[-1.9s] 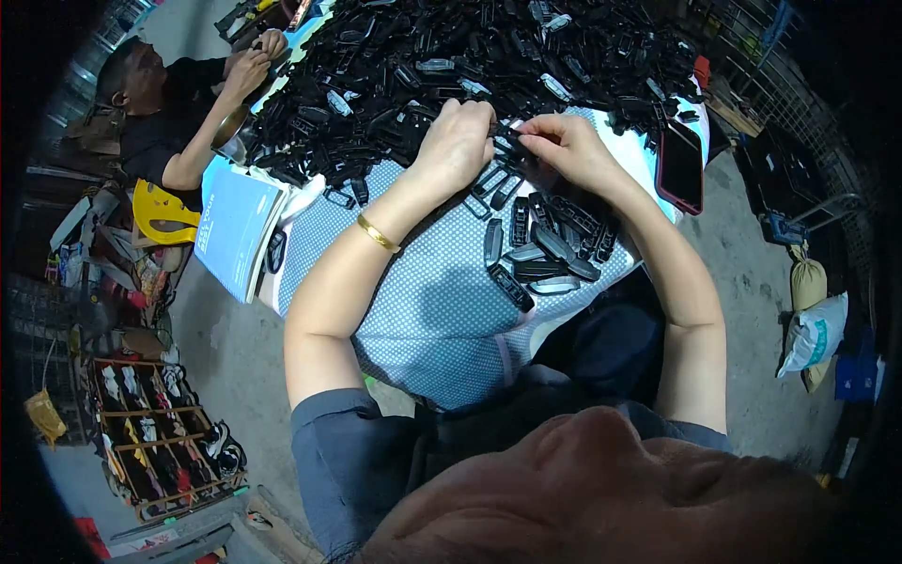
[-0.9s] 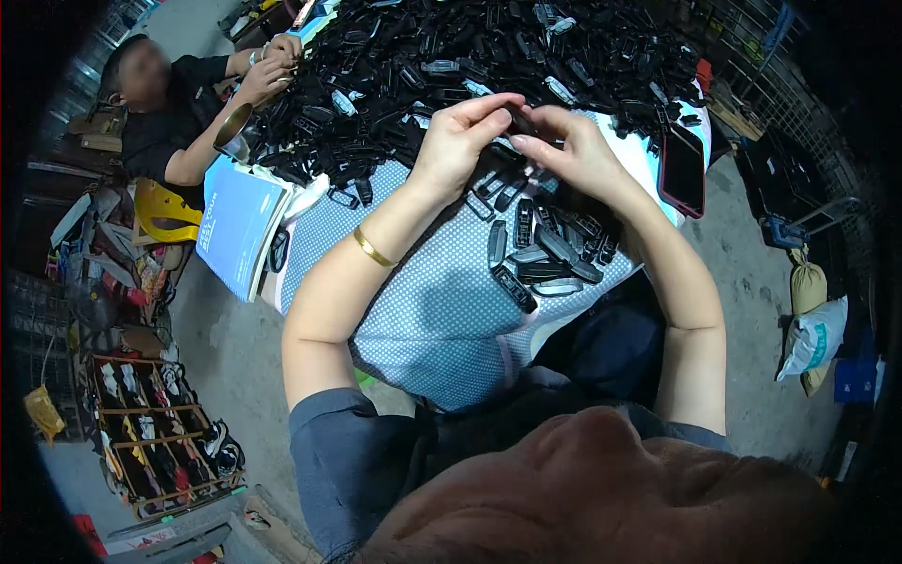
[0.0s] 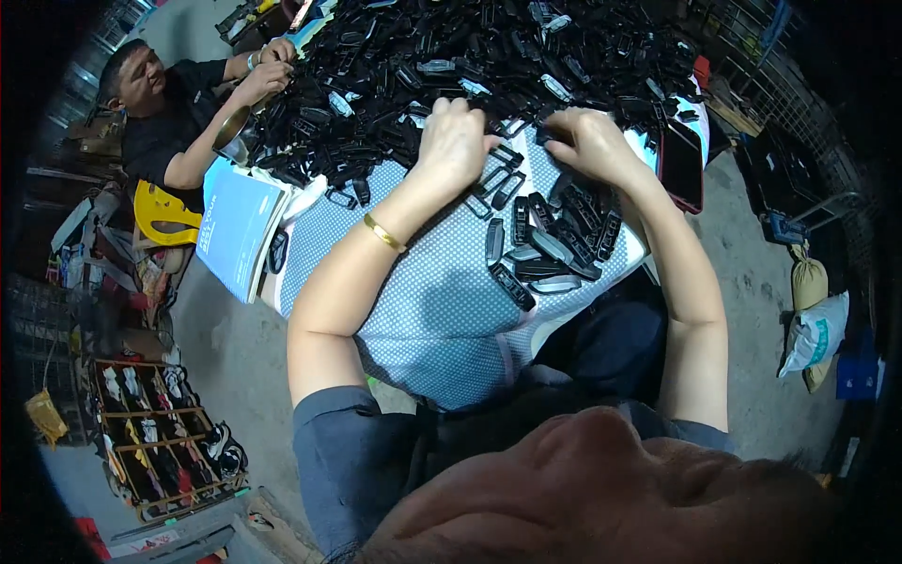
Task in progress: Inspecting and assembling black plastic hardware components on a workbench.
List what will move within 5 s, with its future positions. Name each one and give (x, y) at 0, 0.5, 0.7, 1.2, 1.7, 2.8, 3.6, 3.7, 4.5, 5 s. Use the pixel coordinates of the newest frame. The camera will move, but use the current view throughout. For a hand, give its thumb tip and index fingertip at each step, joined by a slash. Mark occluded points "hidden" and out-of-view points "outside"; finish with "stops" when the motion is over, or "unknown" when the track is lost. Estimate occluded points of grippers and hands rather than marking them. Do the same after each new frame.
black plastic clip: (547, 134) (523, 112) (518, 118) (514, 123) (512, 119) (502, 133) hidden hidden hidden hidden
black plastic clip: hidden hidden hidden hidden hidden hidden (480, 94) (492, 76) (509, 87) (489, 92)
left hand: (498, 147)/(485, 132) (506, 120)/(512, 102) (504, 112)/(515, 98) (501, 115)/(514, 104) (499, 108)/(515, 99) (498, 120)/(512, 104) (462, 209)/(477, 166) (478, 190)/(488, 151) (483, 129)/(467, 131) (473, 114)/(466, 99)
right hand: (553, 145)/(547, 121) (545, 99)/(531, 93) (534, 111)/(521, 110) (528, 118)/(520, 119) (527, 122)/(519, 118) (503, 174)/(505, 141) (486, 109)/(477, 89) (485, 89)/(475, 66) (498, 83)/(494, 71) (494, 87)/(489, 70)

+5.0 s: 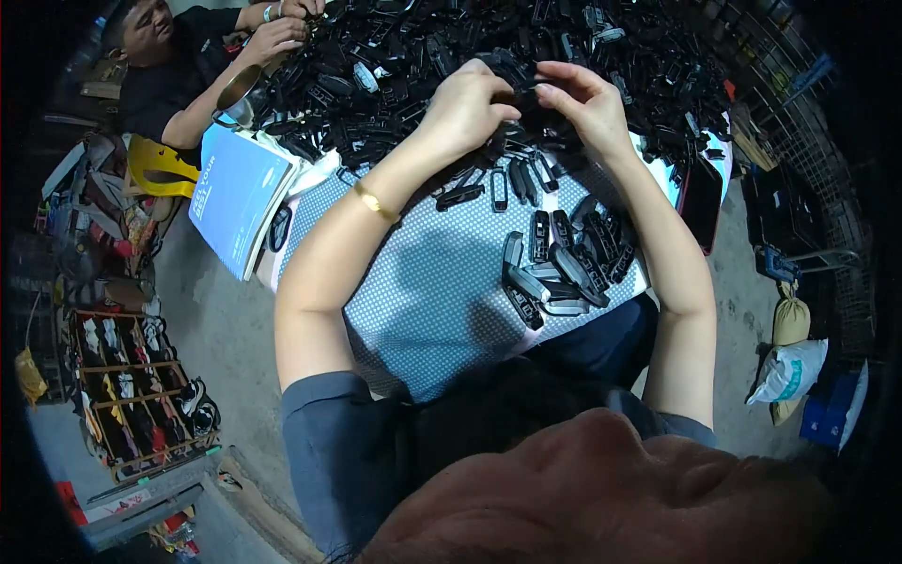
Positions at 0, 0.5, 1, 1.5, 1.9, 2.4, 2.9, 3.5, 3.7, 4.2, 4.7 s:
black plastic clip: (527, 93) (508, 89) (517, 90) (524, 95) (533, 112) hidden hidden hidden hidden hidden hidden
black plastic clip: hidden hidden hidden hidden hidden hidden (502, 101) (528, 96) stops
left hand: (506, 113)/(500, 95) (510, 95)/(513, 82) (509, 100)/(510, 76) (512, 84)/(523, 68) (532, 106)/(543, 89) (535, 148)/(532, 129) (510, 98)/(515, 86) (517, 110)/(518, 87) (511, 108)/(511, 85) (510, 101)/(510, 79) (510, 89)/(524, 77)
right hand: (535, 91)/(533, 70) (524, 110)/(520, 83) (528, 107)/(527, 80) (520, 110)/(525, 84) (533, 121)/(532, 99) (533, 118)/(546, 106) (566, 168)/(557, 148) (546, 88)/(534, 75) (535, 92)/(527, 91) (534, 96)/(531, 95) (515, 124)/(522, 109)

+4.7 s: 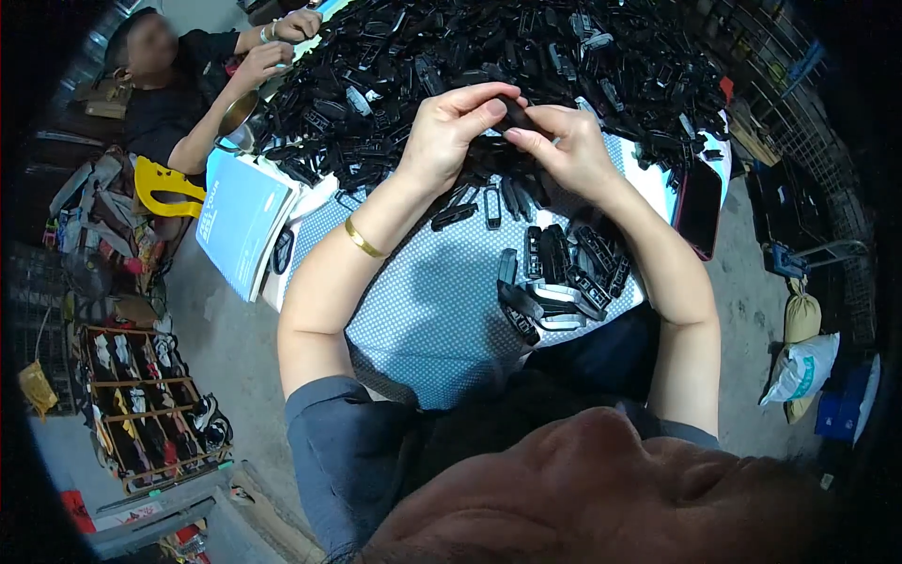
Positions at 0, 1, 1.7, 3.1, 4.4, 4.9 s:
black plastic clip: hidden (556, 108) (523, 100) (522, 121) hidden hidden
left hand: (498, 105)/(512, 92) (505, 145)/(509, 136) (512, 101)/(520, 95) (512, 102)/(522, 88) (505, 129)/(510, 112) (494, 107)/(501, 88)
right hand: (506, 139)/(513, 124) (544, 123)/(529, 101) (535, 106)/(532, 83) (515, 141)/(515, 124) (531, 106)/(513, 95) (526, 99)/(514, 96)

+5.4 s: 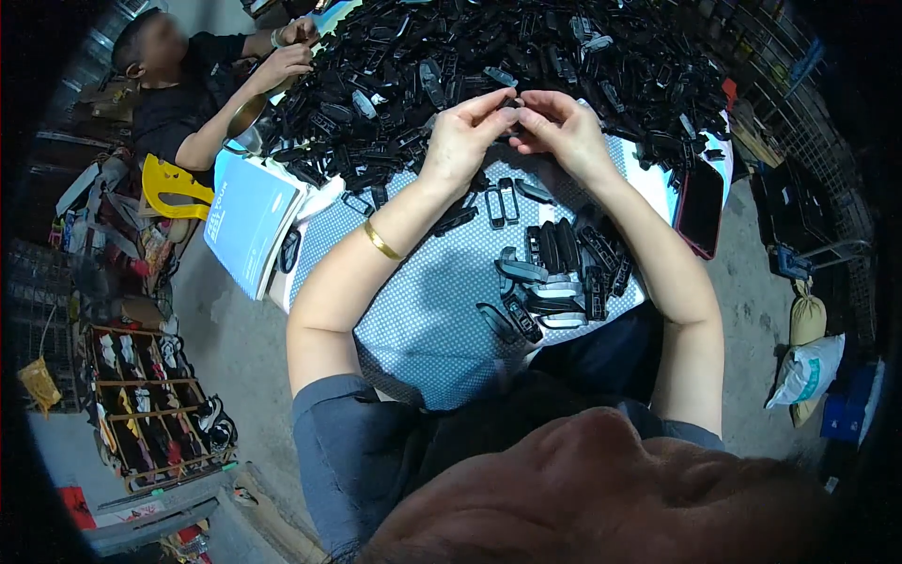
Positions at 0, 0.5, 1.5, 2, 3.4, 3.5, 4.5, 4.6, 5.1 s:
black plastic clip: hidden hidden (557, 116) (521, 107) hidden hidden hidden hidden hidden
black plastic clip: hidden hidden hidden hidden (533, 147) (533, 147) (502, 121) (501, 117) (509, 118)
left hand: (509, 111)/(510, 92) (497, 105)/(513, 92) (522, 131)/(530, 116) (511, 114)/(511, 97) (491, 168)/(476, 152) (472, 157)/(456, 141) (502, 137)/(492, 104) (501, 129)/(491, 98) (497, 117)/(499, 87)
right hand: (521, 105)/(519, 95) (505, 138)/(514, 125) (559, 131)/(555, 111) (527, 123)/(531, 99) (533, 165)/(519, 139) (530, 159)/(518, 136) (515, 120)/(506, 112) (517, 118)/(505, 114) (521, 113)/(509, 110)

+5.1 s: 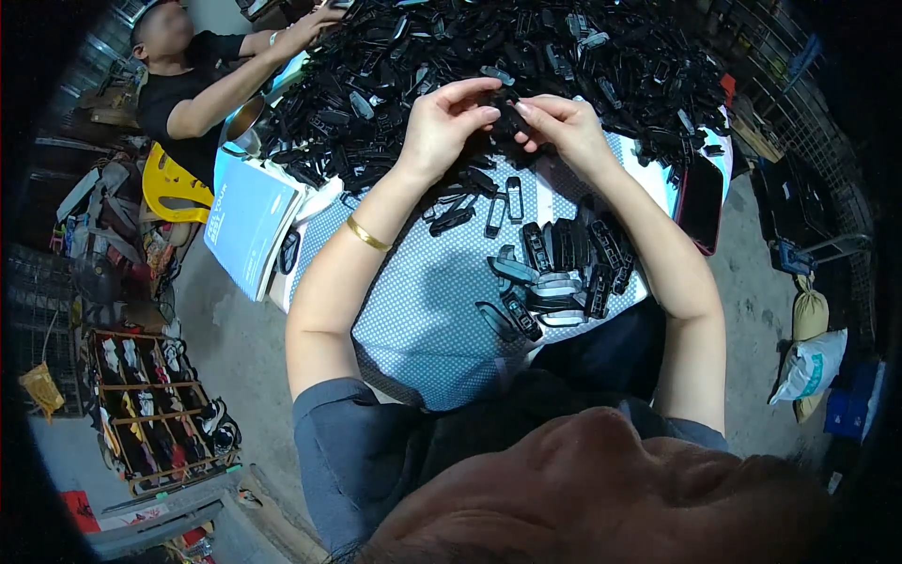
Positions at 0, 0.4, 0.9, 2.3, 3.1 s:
black plastic clip: hidden hidden hidden (462, 117) (505, 112)
left hand: (494, 115)/(495, 85) (499, 118)/(497, 89) (496, 108)/(511, 93) (456, 90)/(469, 87) (499, 123)/(500, 100)
right hand: (517, 110)/(506, 108) (512, 118)/(510, 105) (501, 137)/(504, 131) (513, 166)/(519, 150) (518, 113)/(516, 102)

